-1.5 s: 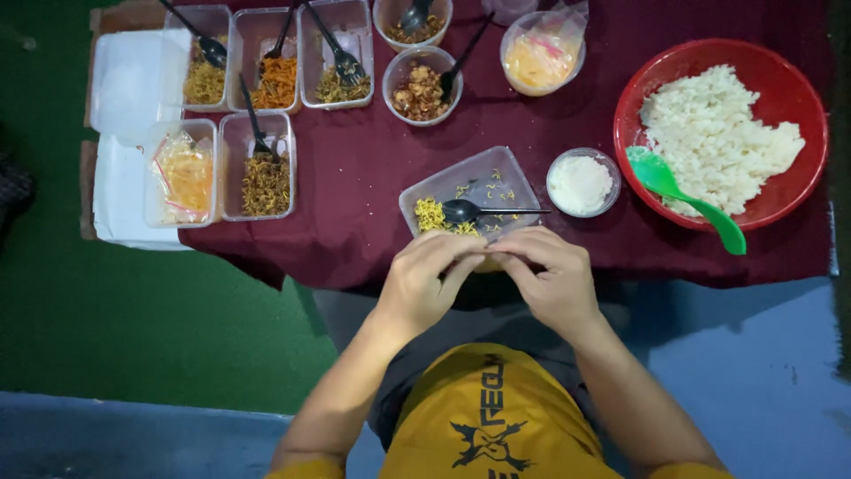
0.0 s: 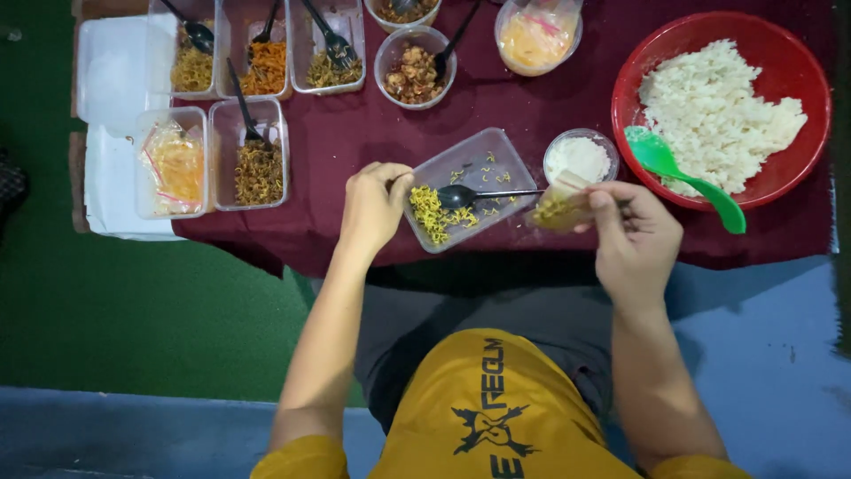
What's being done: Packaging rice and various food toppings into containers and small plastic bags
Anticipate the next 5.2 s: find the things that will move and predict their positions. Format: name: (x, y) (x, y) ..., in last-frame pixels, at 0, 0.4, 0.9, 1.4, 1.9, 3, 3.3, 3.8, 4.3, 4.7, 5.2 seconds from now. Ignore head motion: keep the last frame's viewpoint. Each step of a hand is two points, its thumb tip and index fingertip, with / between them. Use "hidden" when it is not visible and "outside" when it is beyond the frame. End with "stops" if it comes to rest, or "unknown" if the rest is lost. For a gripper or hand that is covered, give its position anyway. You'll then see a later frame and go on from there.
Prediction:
clear rectangular container of yellow topping: (468, 189) (369, 148) (325, 160) stops
small zip bag of yellow topping: (561, 204) (541, 187) (472, 185) (473, 184) (495, 164) (513, 123) stops
clear rectangular container of greenish-brown topping: (327, 40) (327, 40) (327, 40) (327, 40) (329, 38) (365, 129) (427, 195) (443, 209) (443, 210) (449, 202) (447, 204)
left hand: (411, 177)/(414, 173) (309, 182)/(311, 177) (292, 201)/(289, 197) (307, 96)/(312, 93) (319, 87)/(327, 92) (329, 203)/(333, 197) (377, 230)/(379, 226) (389, 204)/(396, 194) (419, 252)/(410, 241) (429, 243)/(420, 239) (446, 255)/(410, 207)
right hand: (597, 190)/(588, 190) (581, 163)/(573, 164) (489, 172)/(494, 148) (477, 186)/(480, 164) (491, 198)/(483, 173) (545, 178)/(564, 151) (561, 196)/(574, 179) (543, 97)/(547, 78) (538, 55)/(546, 47) (553, 22)/(554, 22) (586, 17)/(574, 1)

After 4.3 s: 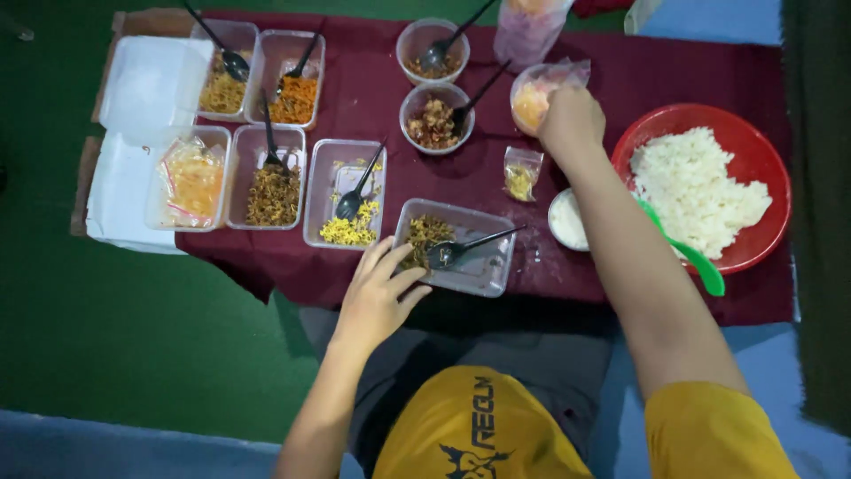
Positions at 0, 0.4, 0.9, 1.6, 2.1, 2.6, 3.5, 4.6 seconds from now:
small clear zip bag for greenish-brown topping: hidden (570, 80) (579, 85) (489, 301) (470, 340) (476, 343) (491, 332) (458, 314)
left hand: (428, 285)/(421, 274) (437, 278)/(429, 273) (455, 290)/(427, 242) (512, 350)/(489, 270) (460, 335)/(461, 337) (447, 344)/(452, 341) (488, 333)/(489, 334) (476, 345)/(466, 346)
right hand: (545, 120)/(552, 114) (562, 95)/(562, 94) (593, 95)/(584, 81) (502, 305)/(499, 296) (478, 339)/(476, 340) (495, 336)/(491, 333) (491, 333)/(499, 334) (462, 339)/(466, 337)

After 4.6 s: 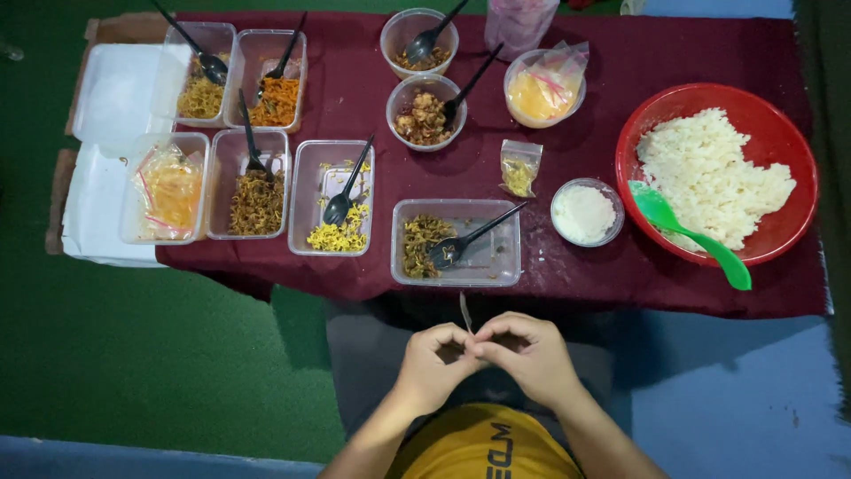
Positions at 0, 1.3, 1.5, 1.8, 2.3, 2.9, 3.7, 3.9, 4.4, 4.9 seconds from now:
small clear zip bag for greenish-brown topping: (467, 319) (491, 340) (484, 326) (489, 318) (494, 337) (424, 258) (415, 225) stops
left hand: (487, 353)/(477, 354) (487, 358)/(491, 354) (483, 338)/(481, 335) (468, 326)/(469, 323) (493, 347)/(478, 349) (419, 282)/(417, 282) (409, 239)/(410, 237) stops
right hand: (472, 346)/(476, 344) (494, 360)/(493, 317) (502, 336)/(502, 330) (528, 310)/(529, 303) (505, 322)/(501, 320) (495, 223)/(502, 191) (505, 227)/(502, 211) (493, 247)/(485, 236) (509, 237)/(494, 238) (502, 234)/(487, 234)

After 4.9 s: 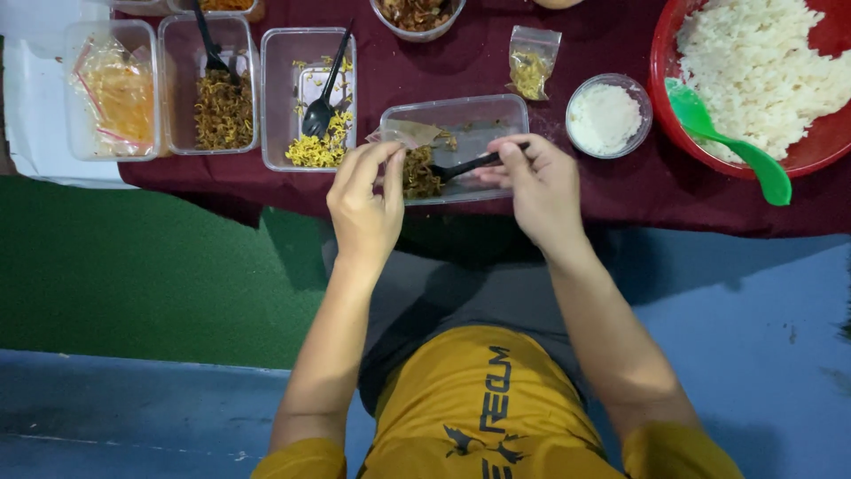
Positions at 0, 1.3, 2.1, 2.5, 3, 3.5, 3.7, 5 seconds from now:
black plastic spork: (472, 164) (485, 113) (483, 137) (490, 144) (479, 143) (467, 154) (506, 140) (491, 134)
small clear zip bag for greenish-brown topping: (407, 134) (443, 160) (446, 160) (453, 154) (415, 152) (395, 156) (395, 152) (433, 150)
left hand: (400, 150)/(399, 146) (452, 171)/(443, 166) (454, 161)/(443, 162) (459, 163)/(457, 151) (407, 160)/(407, 157) (372, 166)/(372, 166) (367, 166)/(367, 168) (436, 166)/(429, 158)
right hand: (509, 144)/(490, 145) (509, 85)/(499, 85) (504, 122)/(495, 121) (511, 137)/(497, 128) (498, 157)/(492, 150) (497, 159)/(488, 149) (539, 125)/(522, 129) (523, 126)/(512, 122)

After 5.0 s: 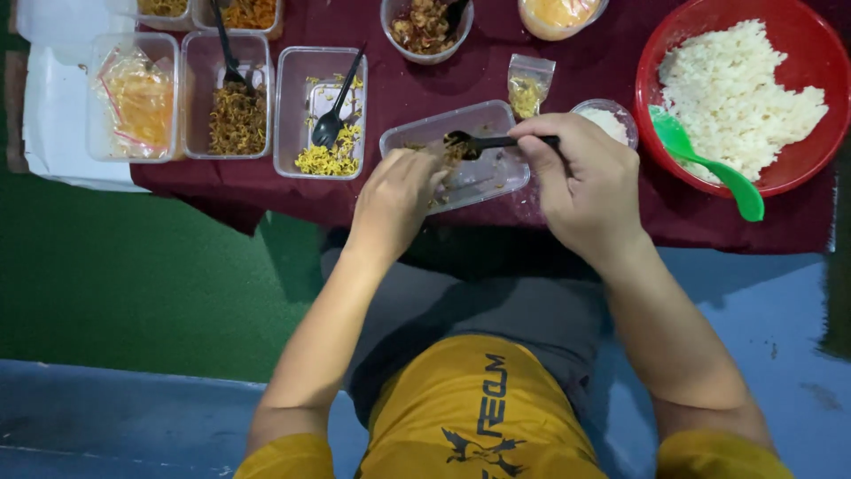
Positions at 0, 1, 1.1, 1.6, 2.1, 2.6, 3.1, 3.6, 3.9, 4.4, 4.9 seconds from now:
black plastic spork: (495, 141) (512, 152) (490, 156) (478, 173) (490, 148) (522, 161) (493, 185) stops
small clear zip bag for greenish-brown topping: (437, 160) (414, 154) (415, 153) (397, 147) (430, 160) (425, 165) (449, 175) (488, 248) (489, 252) (477, 258) (478, 252)
left hand: (439, 175)/(434, 167) (411, 154)/(412, 153) (406, 155)/(409, 148) (396, 154)/(393, 149) (431, 171)/(427, 164) (428, 166)/(420, 165) (455, 177)/(450, 179) (485, 249)/(484, 240) (487, 250)/(489, 245) (473, 253)/(469, 253) (475, 230)/(471, 226)
right hand: (523, 135)/(513, 131) (540, 129)/(529, 141) (525, 141)/(513, 153) (530, 149)/(514, 152) (528, 146)/(517, 145) (567, 145)/(553, 157) (523, 196)/(550, 168) (498, 247)/(496, 242) (494, 251)/(493, 250) (485, 254)/(485, 260) (490, 242)/(488, 236)

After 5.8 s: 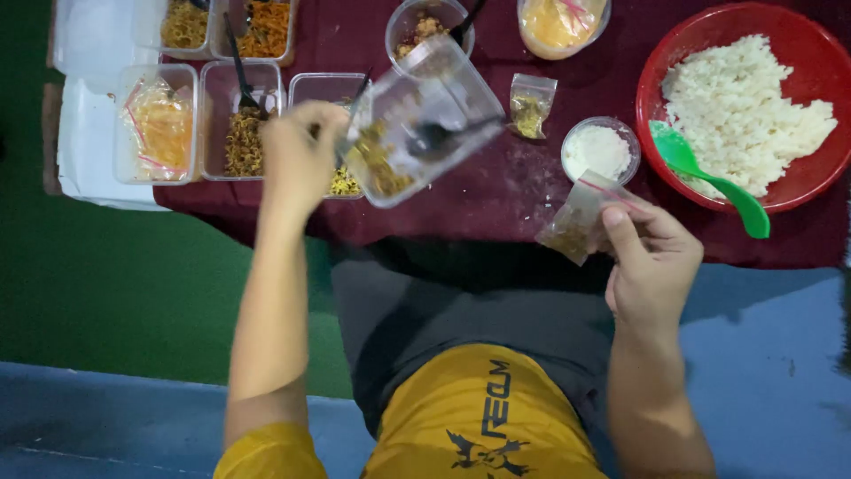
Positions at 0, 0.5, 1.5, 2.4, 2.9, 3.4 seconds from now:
small zip bag of yellow topping: (531, 106) (531, 106) (531, 106) (525, 100) (479, 127) (452, 190)
clear rectangular container of greenish-brown topping: (420, 120) outside (318, 25) stops
small clear zip bag for greenish-brown topping: (584, 217) (552, 216) (477, 205) (433, 193) (421, 175) (423, 187)
left hand: (339, 119)/(350, 120) (263, 34)/(283, 39) (476, 205)/(473, 170) (447, 189)/(451, 177) (426, 172)/(435, 169) (451, 188)/(448, 183)
right hand: (612, 208)/(611, 205) (573, 206)/(574, 199) (504, 190)/(497, 179) (499, 145)/(521, 107) (478, 155)/(477, 145) (493, 219)/(501, 202)

